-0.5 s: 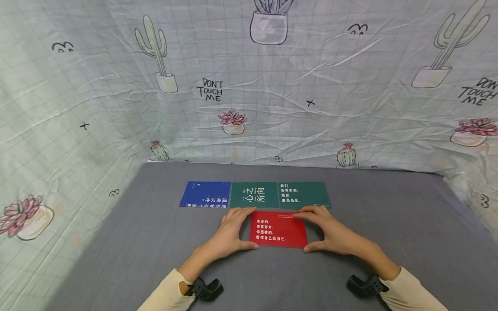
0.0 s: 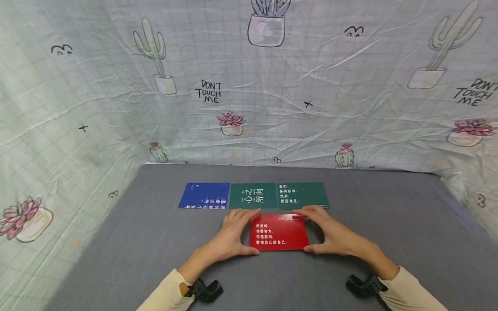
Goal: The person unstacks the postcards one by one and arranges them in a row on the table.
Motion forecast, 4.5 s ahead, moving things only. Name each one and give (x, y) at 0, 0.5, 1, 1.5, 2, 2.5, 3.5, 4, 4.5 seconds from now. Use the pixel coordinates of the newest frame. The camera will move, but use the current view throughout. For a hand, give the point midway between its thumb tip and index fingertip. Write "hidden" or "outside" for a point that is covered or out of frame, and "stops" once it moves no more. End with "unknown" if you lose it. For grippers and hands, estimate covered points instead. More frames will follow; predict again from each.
red postcard with white text: (279, 232) (291, 220) (319, 205) (341, 200) (355, 196) (359, 196) (356, 198) stops
left hand: (259, 231) (269, 217) (297, 205) (321, 199) (335, 196) (338, 195) (335, 197) stops
right hand: (298, 232) (307, 225) (336, 211) (356, 202) (371, 198) (374, 197) (371, 201) stops

